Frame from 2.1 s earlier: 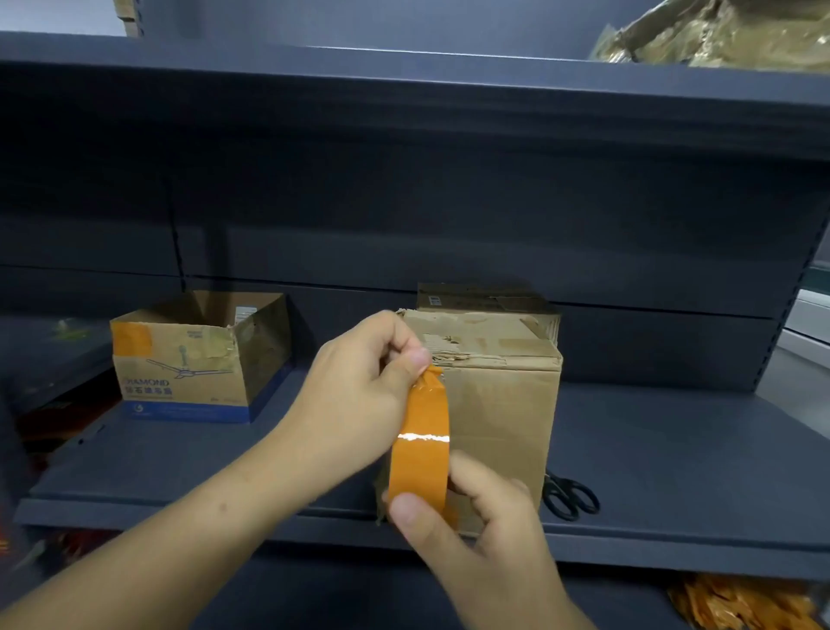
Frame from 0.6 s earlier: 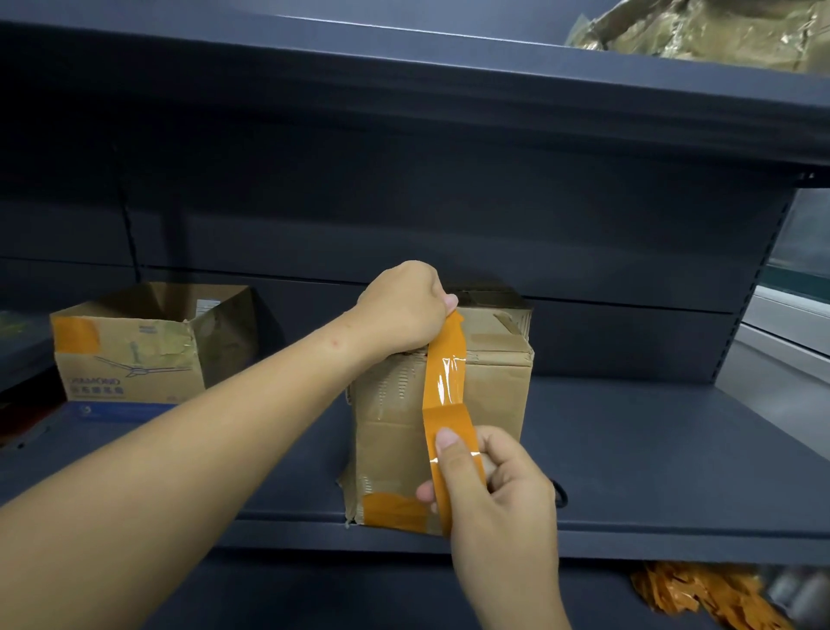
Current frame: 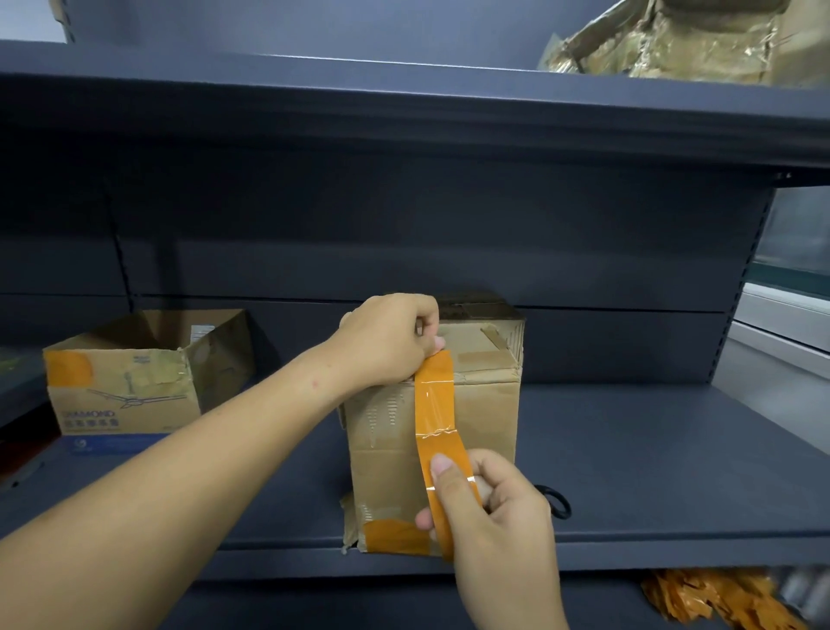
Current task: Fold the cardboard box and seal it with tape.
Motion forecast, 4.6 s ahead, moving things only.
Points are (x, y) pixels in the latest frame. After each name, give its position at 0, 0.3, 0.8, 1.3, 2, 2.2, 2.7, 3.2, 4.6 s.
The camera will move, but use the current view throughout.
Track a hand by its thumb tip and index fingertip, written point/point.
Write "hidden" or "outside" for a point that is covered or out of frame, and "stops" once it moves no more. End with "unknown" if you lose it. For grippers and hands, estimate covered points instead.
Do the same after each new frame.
orange tape roll: (450, 496) (458, 493) (454, 500) (447, 509) (457, 502) (454, 510) (453, 515) (453, 519) (438, 520)
black-handled scissors: (554, 501) (554, 501) (554, 501) (554, 501) (554, 501) (554, 501) (554, 501) (532, 501) (574, 427)
left hand: (446, 337)/(432, 341) (451, 346)/(456, 349) (455, 373)/(457, 360) (454, 384)/(454, 366) (418, 389)/(431, 398) (434, 442)/(434, 452) (438, 431)/(436, 432) (440, 422)/(440, 431) (425, 424)/(432, 419)
right hand: (434, 453)/(424, 466) (446, 449)/(436, 473) (445, 502)/(440, 465) (435, 482)/(436, 471) (449, 498)/(441, 475) (443, 510)/(435, 485) (537, 458)/(540, 476) (523, 503)/(543, 497) (612, 486)/(588, 455)

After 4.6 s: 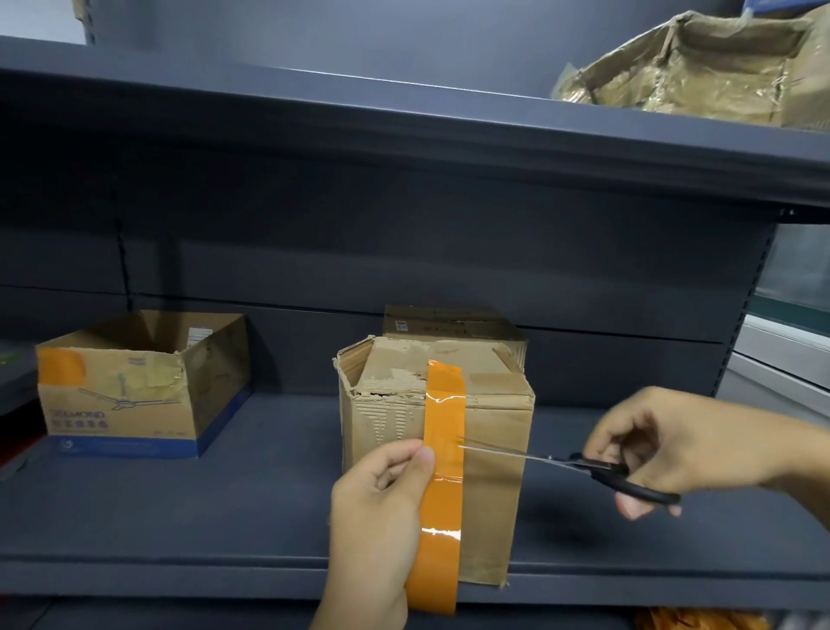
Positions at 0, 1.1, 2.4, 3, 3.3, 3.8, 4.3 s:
orange tape roll: (436, 548) (440, 552) (400, 551) (246, 508) (234, 503) (269, 489) (302, 487)
black-handled scissors: (590, 468) (550, 441) (580, 464) (602, 513) (605, 534) (615, 559) (615, 557)
left hand: (426, 446)/(433, 441) (427, 443)/(435, 442) (378, 440)/(381, 452) (247, 436)/(250, 406) (241, 436)/(244, 401) (272, 465)/(283, 445) (293, 472)/(300, 478)
right hand: (618, 524)/(592, 488) (563, 477)/(554, 465) (586, 499)/(575, 485) (629, 568)/(601, 533) (628, 598)/(612, 559) (624, 600)/(616, 586) (615, 594)/(616, 585)

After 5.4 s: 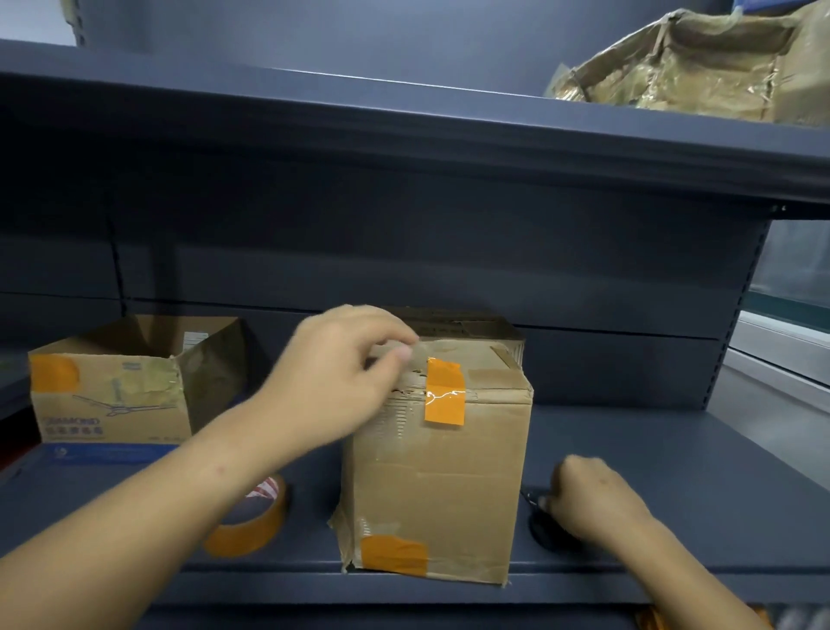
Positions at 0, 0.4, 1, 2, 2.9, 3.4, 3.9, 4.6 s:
orange tape roll: (249, 517) (249, 517) (249, 517) (249, 517) (249, 517) (248, 541) (258, 553) (301, 575)
left hand: (402, 343)/(416, 334) (436, 367)/(462, 350) (451, 398)/(464, 362) (441, 402)/(443, 365) (301, 453)/(278, 459) (298, 500)/(278, 491) (287, 510)/(300, 490) (349, 470)/(368, 449)
right hand: (544, 492)/(561, 500) (470, 385)/(451, 355) (459, 398)/(447, 364) (445, 400)/(431, 373) (445, 409)/(435, 380) (446, 408)/(437, 374) (459, 404)/(454, 376) (313, 565)/(307, 562)

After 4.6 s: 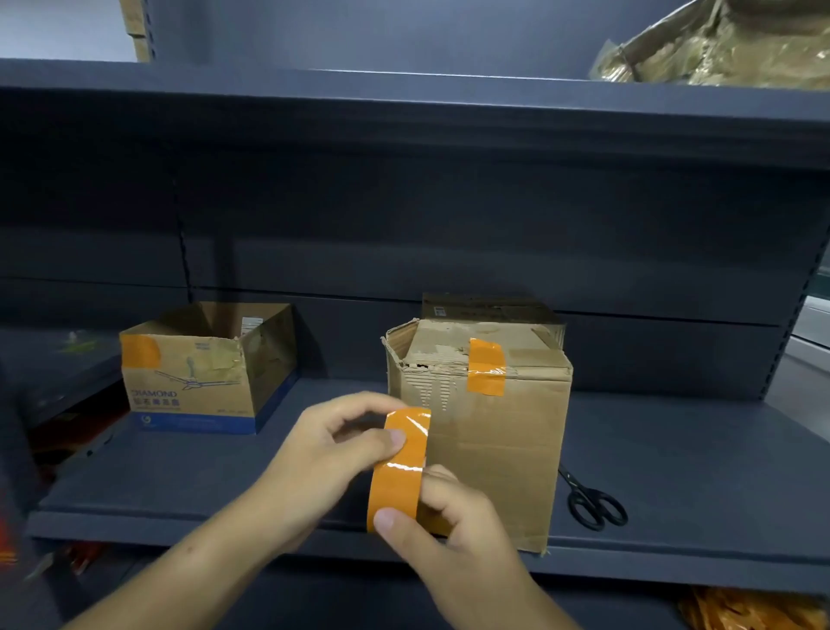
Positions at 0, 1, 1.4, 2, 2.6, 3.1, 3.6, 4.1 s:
orange tape roll: (398, 473) (466, 467) (469, 454) (492, 454) (485, 452) (475, 459) (474, 462) (479, 458)
left hand: (402, 434)/(418, 417) (445, 390)/(445, 388) (461, 353)/(458, 364) (466, 301)/(468, 309) (459, 309)/(456, 316) (465, 324)/(461, 335) (493, 349)/(491, 333) (479, 376)/(493, 356)
right hand: (374, 513)/(367, 513) (437, 482)/(423, 493) (444, 468)/(434, 458) (467, 428)/(437, 461) (461, 408)/(432, 450) (456, 422)/(430, 451) (452, 433)/(426, 457) (468, 452)/(442, 451)

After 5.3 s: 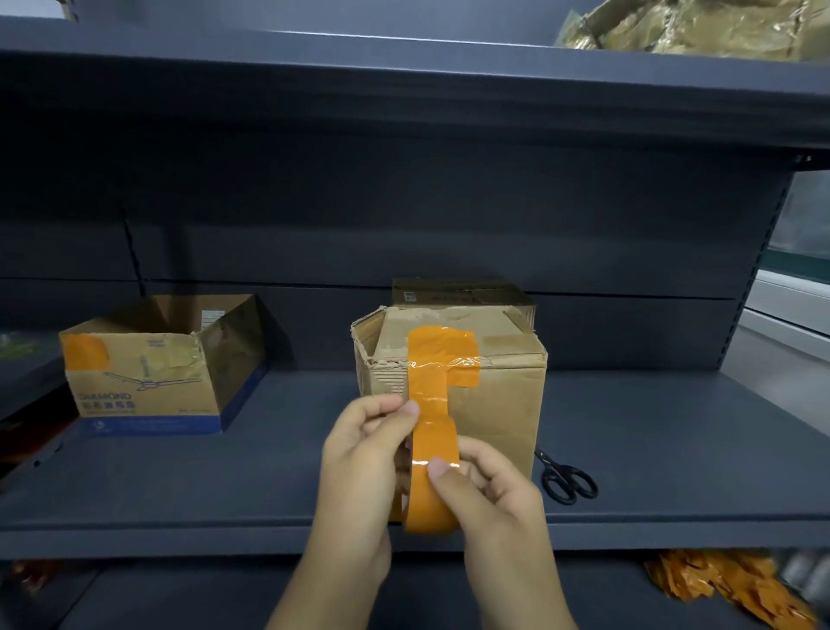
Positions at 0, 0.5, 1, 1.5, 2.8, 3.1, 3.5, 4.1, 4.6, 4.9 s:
orange tape roll: (432, 475) (448, 481) (449, 473) (437, 464) (407, 465) (411, 465) (413, 470) (349, 483) (294, 479) (292, 477)
black-handled scissors: (563, 478) (563, 478) (557, 472) (596, 455) (512, 391) (514, 388) (516, 389) (550, 445) (623, 438) (625, 430)
left hand: (413, 405)/(411, 399) (418, 400)/(413, 385) (424, 398)/(422, 385) (420, 390)/(424, 385) (412, 385)/(416, 388) (411, 385)/(418, 390) (414, 391)/(421, 396) (337, 420)/(342, 423) (284, 428)/(274, 411) (280, 420)/(282, 414)
right hand: (426, 466)/(415, 449) (569, 415)/(571, 436) (547, 473)/(574, 479) (603, 458)/(619, 479) (523, 419)/(541, 417) (522, 414)/(539, 415) (533, 420)/(540, 413) (567, 505)/(563, 476) (620, 492)/(614, 464) (609, 452)/(626, 466)

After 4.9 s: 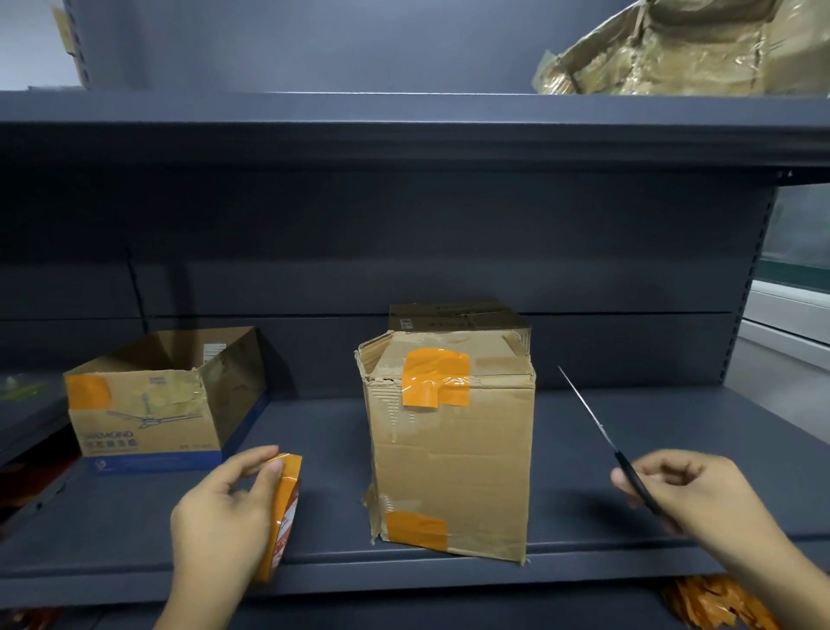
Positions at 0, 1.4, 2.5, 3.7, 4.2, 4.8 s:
orange tape roll: (276, 526) (278, 513) (278, 513) (278, 513) (278, 513) (298, 542)
black-handled scissors: (619, 456) (563, 524) stops
plain brown cardboard box: (449, 443) (449, 443) (461, 439) stops
left hand: (279, 456)/(279, 450) (326, 409)/(333, 391) (447, 389)/(446, 358) (433, 391)/(440, 368) (298, 442)/(312, 441) (330, 490)/(325, 501)
right hand: (609, 477)/(627, 491) (554, 432)/(554, 444) (505, 386)/(491, 360) (461, 386)/(450, 368) (463, 391)/(454, 368) (467, 390)/(457, 366)

